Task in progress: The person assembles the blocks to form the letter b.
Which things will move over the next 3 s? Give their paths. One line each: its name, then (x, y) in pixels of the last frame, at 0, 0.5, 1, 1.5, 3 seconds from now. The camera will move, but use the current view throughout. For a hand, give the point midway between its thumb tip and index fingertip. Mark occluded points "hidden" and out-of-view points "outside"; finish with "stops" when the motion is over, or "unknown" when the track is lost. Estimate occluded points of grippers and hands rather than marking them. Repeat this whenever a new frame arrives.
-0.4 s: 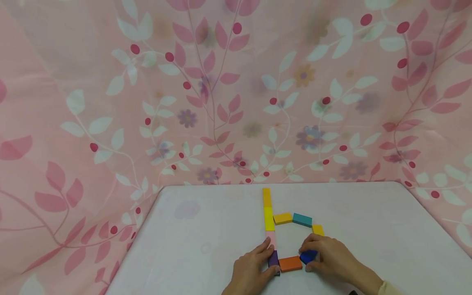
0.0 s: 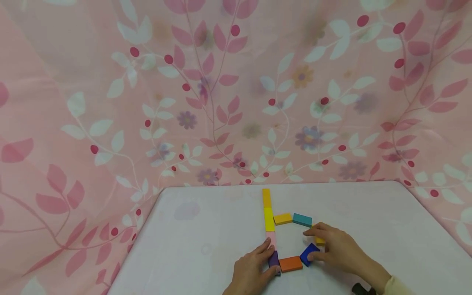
left hand: (279, 260) (279, 260) (279, 260) (279, 260) (256, 238)
right hand: (305, 249) (319, 235) (316, 237) (317, 236) (337, 223)

